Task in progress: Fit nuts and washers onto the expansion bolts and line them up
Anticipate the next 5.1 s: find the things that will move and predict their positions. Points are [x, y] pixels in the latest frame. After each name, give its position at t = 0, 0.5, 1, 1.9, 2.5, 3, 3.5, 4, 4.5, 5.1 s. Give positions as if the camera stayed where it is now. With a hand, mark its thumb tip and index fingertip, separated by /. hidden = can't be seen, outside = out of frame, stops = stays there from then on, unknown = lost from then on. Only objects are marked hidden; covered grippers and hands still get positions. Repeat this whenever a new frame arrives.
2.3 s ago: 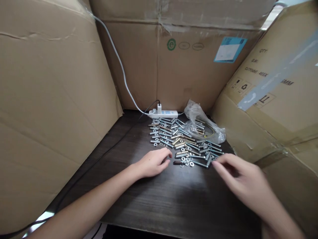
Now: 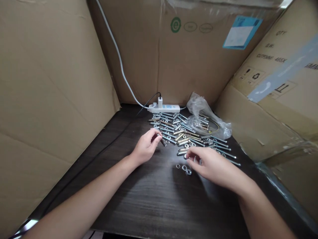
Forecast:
silver expansion bolt: [161, 139] [160, 142] [165, 148] [168, 150] [165, 150] [166, 150] [166, 152] [167, 153] [165, 149] [166, 153]
dark metal bolt sleeve: [163, 142] [160, 147] [161, 148] [164, 149] [161, 151] [162, 152] [163, 154] hidden hidden [163, 153]
flat silver washer: [184, 168] [180, 167] [174, 149] [173, 150] hidden hidden hidden hidden hidden hidden
thin spring washer: [178, 166] [178, 166] [178, 166] [178, 166] [173, 170] [173, 170] [169, 159] [169, 159] [167, 154] hidden
silver hex nut: [189, 172] [189, 172] [189, 172] [189, 172] [189, 172] [189, 172] [189, 172] [189, 172] [183, 168] [171, 155]
left hand: [161, 138]/[161, 139] [163, 138]/[161, 141] [168, 147]/[170, 151] [171, 151]/[174, 150] [168, 153]/[170, 153] [168, 153]/[170, 153] [170, 156]/[172, 157] [170, 154]/[173, 155] [168, 150]/[169, 152] [170, 155]/[171, 156]
right hand: [189, 162]/[188, 163] [183, 168]/[182, 167] [176, 151]/[175, 152] [177, 153]/[176, 156] [178, 168]/[177, 170] [177, 167]/[176, 167] [176, 155]/[172, 154] [179, 153]/[174, 151] [186, 168]/[183, 167] [175, 159]/[172, 153]

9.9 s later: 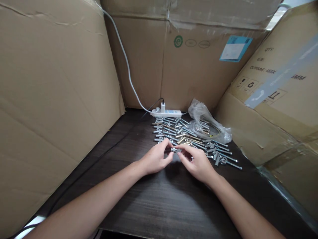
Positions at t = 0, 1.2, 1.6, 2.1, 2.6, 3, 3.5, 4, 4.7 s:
silver expansion bolt: [169, 150] [169, 150] [170, 150] [173, 153] [177, 149] [179, 148] [174, 148] [210, 132] hidden
dark metal bolt sleeve: [167, 151] [167, 151] [168, 150] [172, 153] [176, 149] [177, 148] [173, 148] [210, 133] hidden
flat silver washer: [172, 150] hidden [172, 150] [177, 150] [182, 150] [185, 148] hidden hidden hidden
silver hex nut: [175, 150] [174, 150] [174, 150] [177, 154] [183, 150] [186, 148] hidden hidden hidden
left hand: [174, 154]/[173, 151] [173, 155]/[173, 151] [174, 155]/[172, 151] [175, 158]/[176, 155] [173, 150]/[174, 152] [173, 148]/[170, 155] [176, 153]/[177, 155] [173, 156]/[176, 159] [171, 155]/[174, 158]
right hand: [179, 155]/[174, 150] [178, 156]/[172, 152] [178, 155]/[173, 149] [177, 154]/[179, 159] [183, 151]/[187, 159] [186, 146]/[190, 158] [176, 150]/[175, 147] [211, 128]/[210, 127] [203, 137]/[200, 136]

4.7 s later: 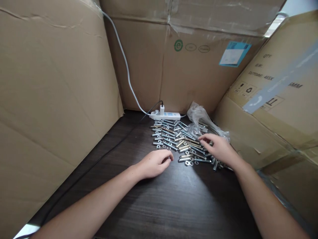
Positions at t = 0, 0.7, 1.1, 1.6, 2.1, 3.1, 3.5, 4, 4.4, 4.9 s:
silver expansion bolt: [203, 161] [199, 161] [196, 163] [186, 165] [184, 156] [167, 150] [167, 150] [171, 154] [175, 161] [175, 161]
silver bolt sleeve: [183, 160] [183, 160] [182, 161] [177, 162] [175, 155] [169, 156] [167, 159] [168, 160] stops
flat silver washer: [191, 163] [191, 163] [191, 163] [191, 163] [191, 163] [191, 163] [191, 163] [191, 163] [185, 165] [184, 163]
left hand: [170, 160]/[174, 162] [177, 163]/[183, 160] [178, 165]/[182, 164] [173, 162]/[176, 162] [175, 158]/[177, 157] [171, 150]/[167, 154] [172, 150]/[168, 153] [174, 154]/[173, 157] [177, 163]/[178, 164] [178, 163]/[179, 164]
right hand: [202, 142]/[199, 141] [203, 162]/[201, 163] [201, 165]/[200, 167] [188, 166]/[187, 166] [187, 157]/[183, 155] [189, 159]/[187, 161] [194, 170]/[192, 170] [190, 173]/[189, 171] [185, 167]/[186, 168] [185, 162]/[181, 161]

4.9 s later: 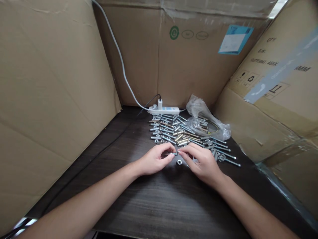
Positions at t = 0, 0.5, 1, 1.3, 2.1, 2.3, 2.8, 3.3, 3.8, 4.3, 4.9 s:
silver expansion bolt: [171, 153] [169, 147] [167, 146] [168, 148] [170, 150] [169, 149] [168, 147] [171, 153] stops
flat silver washer: [177, 153] [171, 147] hidden hidden hidden hidden hidden hidden hidden hidden hidden
thin spring washer: [188, 166] [188, 166] [188, 166] [188, 164] [175, 150] [171, 149] hidden hidden hidden hidden hidden
silver hex nut: [179, 162] [179, 162] [179, 162] [179, 162] [179, 162] [179, 162] [179, 162] [178, 154] stops
left hand: [175, 156]/[176, 157] [172, 146]/[171, 148] [172, 147]/[171, 148] [173, 149]/[172, 150] [176, 151]/[175, 153] [173, 146]/[173, 149] [172, 147]/[171, 149] [176, 154]/[176, 156] [176, 156]/[175, 154] [176, 158]/[175, 156] [175, 159]/[175, 157]
right hand: [182, 154]/[178, 154] [182, 156]/[175, 150] [194, 167]/[189, 165] [193, 166]/[188, 166] [181, 156]/[175, 150] [182, 156]/[176, 150] [182, 164]/[179, 162] [182, 158]/[177, 152] [181, 158]/[176, 152] [181, 160]/[176, 153] [181, 155]/[183, 162]

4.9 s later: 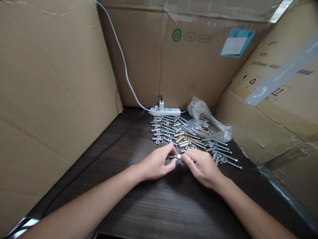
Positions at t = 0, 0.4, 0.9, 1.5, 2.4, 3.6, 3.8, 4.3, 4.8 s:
right hand: [183, 157]/[185, 164] [182, 161]/[178, 156] [182, 161]/[179, 156] [183, 161]/[179, 155] [182, 159]/[181, 162] [182, 161]/[178, 156] [182, 160]/[178, 157] [182, 161]/[178, 156] [182, 160]/[181, 163]

